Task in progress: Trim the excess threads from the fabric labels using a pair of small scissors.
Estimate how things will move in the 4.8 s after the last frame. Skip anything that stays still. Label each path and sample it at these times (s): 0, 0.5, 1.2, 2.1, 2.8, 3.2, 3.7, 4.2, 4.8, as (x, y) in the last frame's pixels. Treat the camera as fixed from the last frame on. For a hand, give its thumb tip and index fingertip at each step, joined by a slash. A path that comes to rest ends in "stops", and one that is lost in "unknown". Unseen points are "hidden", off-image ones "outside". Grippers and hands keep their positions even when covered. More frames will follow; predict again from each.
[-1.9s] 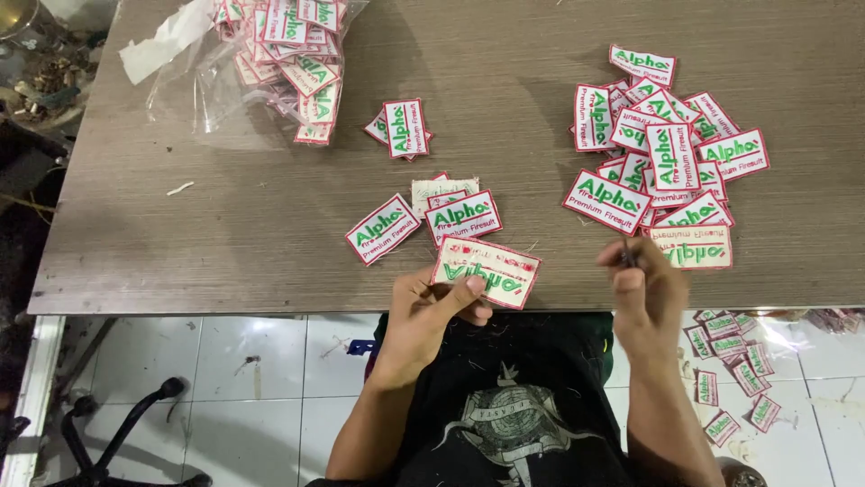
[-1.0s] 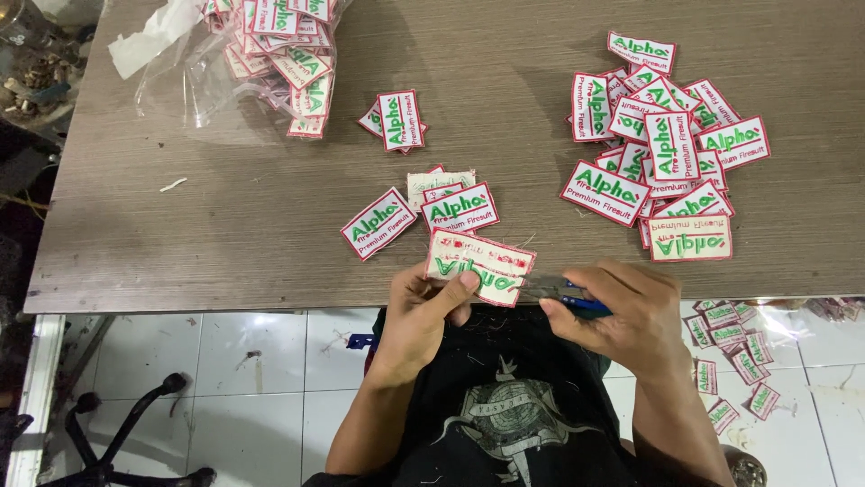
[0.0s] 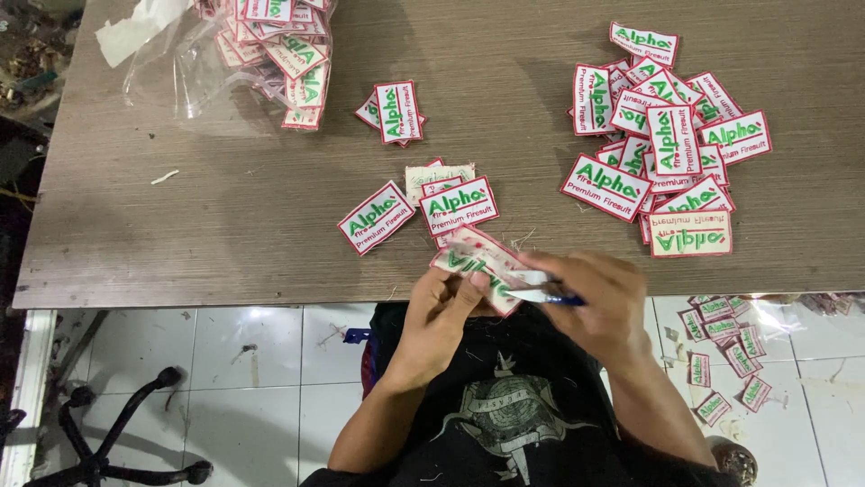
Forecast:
red-bordered Alpha fabric label: (481, 269) (485, 275) (507, 288) (501, 310) (518, 302) (541, 263) (563, 247) (557, 244) (496, 318)
blue-handled thread snips: (547, 289) (570, 281) (587, 271) (548, 285) (583, 276) (626, 248) (640, 236) (626, 252) (542, 274)
left hand: (487, 270)/(495, 265) (485, 275)/(492, 267) (461, 271)/(472, 258) (498, 274)/(515, 277) (507, 301)/(511, 288) (431, 250)/(440, 224) (463, 269)/(474, 245) (434, 249)/(452, 241) (486, 285)/(495, 283)
right hand: (525, 275)/(522, 259) (526, 276)/(528, 261) (538, 276)/(545, 282) (524, 286)/(537, 272) (536, 263)/(538, 271) (587, 229)/(582, 243) (614, 219)/(605, 240) (594, 233)/(583, 256) (549, 269)/(536, 270)

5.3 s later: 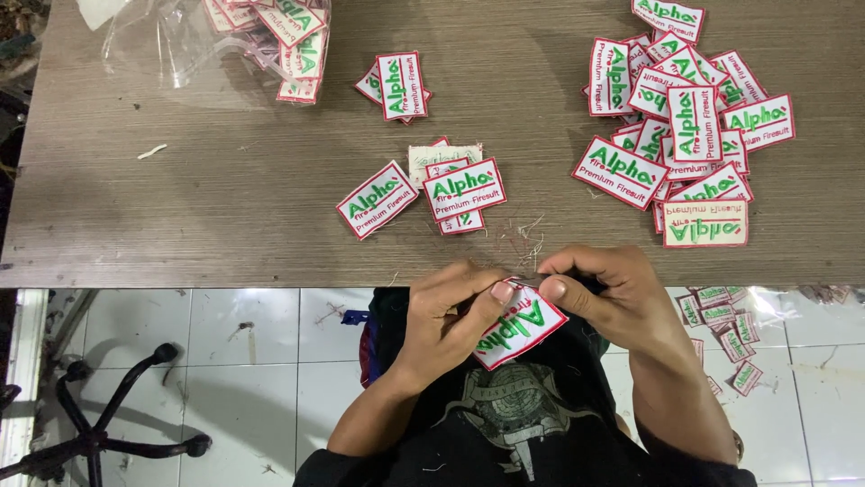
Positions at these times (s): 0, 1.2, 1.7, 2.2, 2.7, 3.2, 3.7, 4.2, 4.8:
red-bordered Alpha fabric label: (510, 323) (513, 316) (519, 302) (509, 291) (498, 292) (503, 299) (507, 294) (494, 292) (489, 291)
blue-handled thread snips: (557, 281) (571, 288) (582, 281) (595, 268) (541, 275) (580, 269) (617, 330) (576, 283) (571, 298)
left hand: (505, 286)/(511, 286) (505, 283)/(516, 283) (518, 292)/(519, 271) (500, 290)/(498, 274) (499, 288)/(497, 281) (502, 290)/(499, 279) (504, 288)/(504, 280) (507, 282)/(497, 259) (504, 278)/(487, 250)
right hand: (547, 280)/(544, 292) (555, 287)/(550, 294) (553, 275)/(552, 289) (578, 271)/(586, 251) (543, 275)/(551, 258) (560, 276)/(569, 250) (553, 304)/(556, 320) (588, 303)/(561, 266) (538, 310)/(567, 271)

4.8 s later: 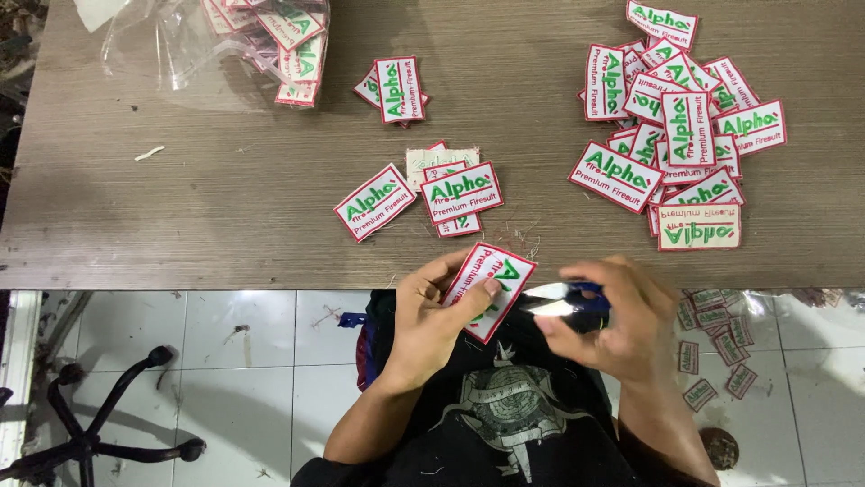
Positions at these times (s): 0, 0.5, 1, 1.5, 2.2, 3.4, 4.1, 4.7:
red-bordered Alpha fabric label: (487, 292) (487, 300) (482, 291) (485, 298) (495, 306) (497, 305) (495, 305) (492, 315)
blue-handled thread snips: (568, 299) (524, 348) (577, 292) (542, 286) (570, 284) (556, 286) (547, 293) (567, 273)
left hand: (501, 279)/(485, 251) (506, 287)/(495, 259) (494, 279)/(483, 263) (502, 285)/(487, 257) (513, 292)/(504, 284) (499, 281)/(512, 286) (494, 276)/(506, 285) (498, 284)/(506, 296)
right hand: (536, 311)/(564, 272) (527, 328)/(518, 293) (552, 293)/(575, 261) (534, 288)/(551, 275) (517, 303)/(534, 266) (536, 304)/(570, 287) (533, 308)/(559, 290) (560, 288)/(573, 255)

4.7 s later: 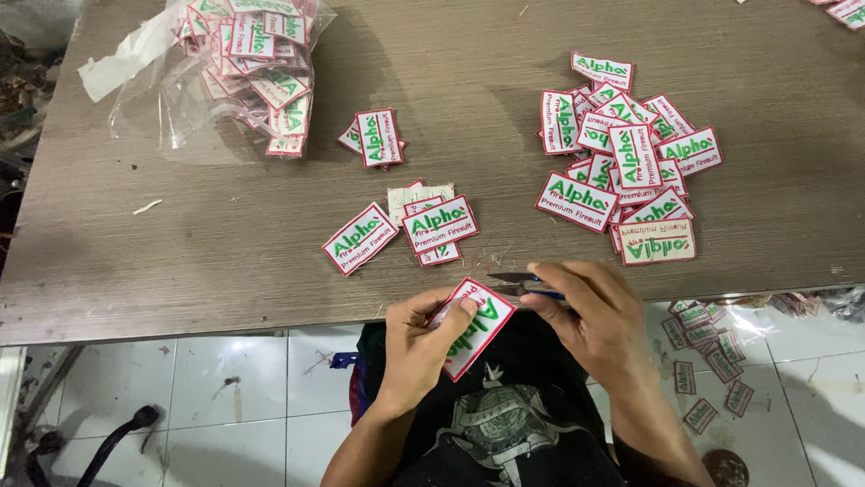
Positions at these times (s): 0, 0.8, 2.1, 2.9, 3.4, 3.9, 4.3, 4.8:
blue-handled thread snips: (531, 285) (520, 288) (530, 293) (515, 298) (531, 295) (531, 292) (524, 298) (529, 308)
left hand: (472, 300)/(480, 311) (478, 307)/(480, 323) (471, 304)/(475, 320) (475, 310)/(473, 333) (470, 309)/(476, 310) (471, 312)/(477, 308) (474, 314)/(482, 314) (471, 309)/(478, 317)
right hand: (526, 300)/(534, 268) (518, 298)/(523, 272) (525, 303)/(533, 276) (515, 308)/(521, 286) (526, 299)/(532, 282) (527, 298)/(532, 276) (519, 303)/(517, 286) (525, 318)/(533, 299)

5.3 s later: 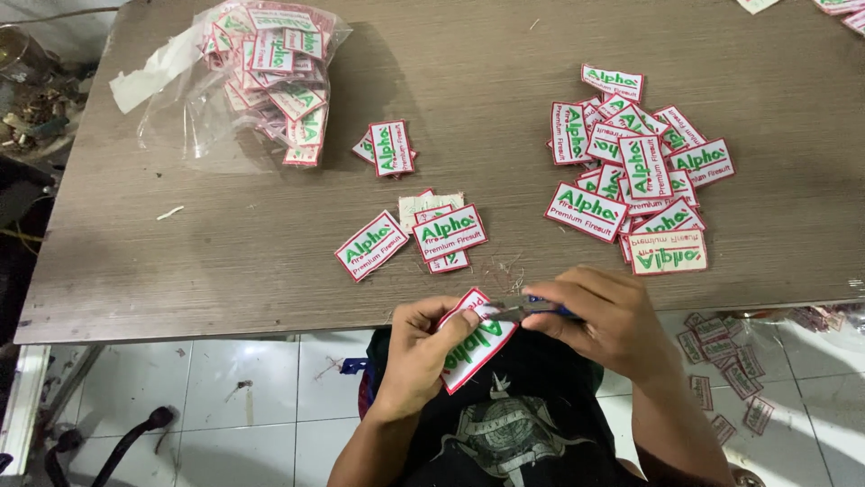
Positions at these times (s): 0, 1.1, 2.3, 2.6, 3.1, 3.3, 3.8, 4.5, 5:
red-bordered Alpha fabric label: (468, 340) (483, 340) (477, 332) (479, 337) (475, 337) (475, 337) (469, 338) (478, 342) (484, 331)
blue-handled thread snips: (531, 307) (547, 297) (550, 306) (542, 307) (546, 308) (541, 309) (543, 310) (552, 306) (542, 310)
left hand: (477, 312)/(483, 319) (487, 315)/(498, 318) (484, 308)/(487, 297) (489, 314)/(492, 289) (482, 311)/(485, 289) (482, 311)/(487, 290) (478, 311)/(477, 279) (486, 313)/(487, 324) (461, 294)/(479, 289)
right hand: (524, 324)/(530, 293) (523, 298)/(527, 299) (528, 314)/(559, 303) (520, 316)/(552, 304) (523, 314)/(555, 304) (517, 314)/(554, 307) (526, 324)/(552, 313) (537, 307)/(537, 314) (513, 315)/(519, 317)

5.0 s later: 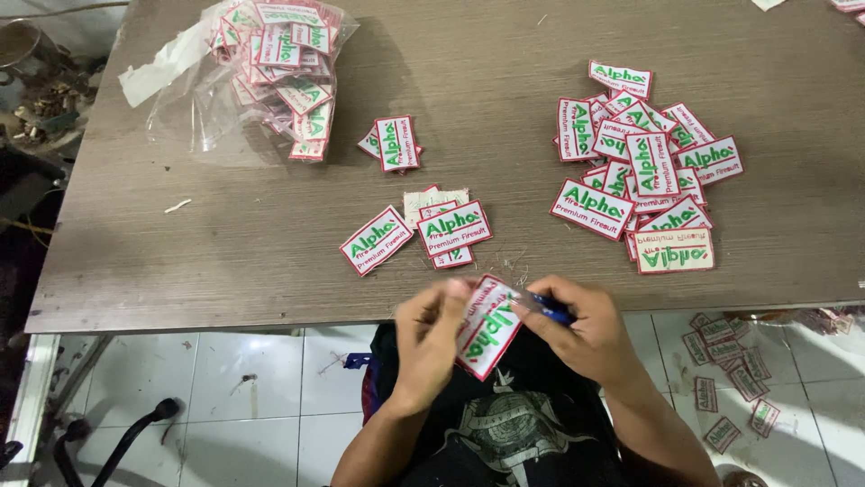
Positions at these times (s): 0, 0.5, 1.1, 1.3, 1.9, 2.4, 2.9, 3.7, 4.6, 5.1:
red-bordered Alpha fabric label: (488, 326) (489, 313) (498, 309) (489, 301) (485, 305) (479, 308) (483, 310) (513, 310) (513, 291) (491, 275)
blue-handled thread snips: (546, 306) (552, 289) (560, 293) (553, 301) (536, 308) (535, 308) (538, 308) (570, 286) (567, 268) (547, 302)
left hand: (466, 289)/(483, 285) (490, 295)/(491, 289) (505, 306)/(503, 300) (490, 298)/(488, 289) (482, 302)/(488, 301) (475, 300)/(477, 309) (485, 307)/(481, 300) (325, 278)/(387, 247) (354, 221)/(391, 205) (482, 280)/(482, 271)
right hand: (517, 311)/(523, 312) (521, 288)/(540, 269) (535, 287)/(541, 292) (534, 303)/(552, 297) (517, 315)/(546, 306) (525, 319)/(542, 313) (523, 307)/(538, 309) (543, 289)/(543, 301) (543, 271)/(539, 279) (519, 309)/(535, 304)

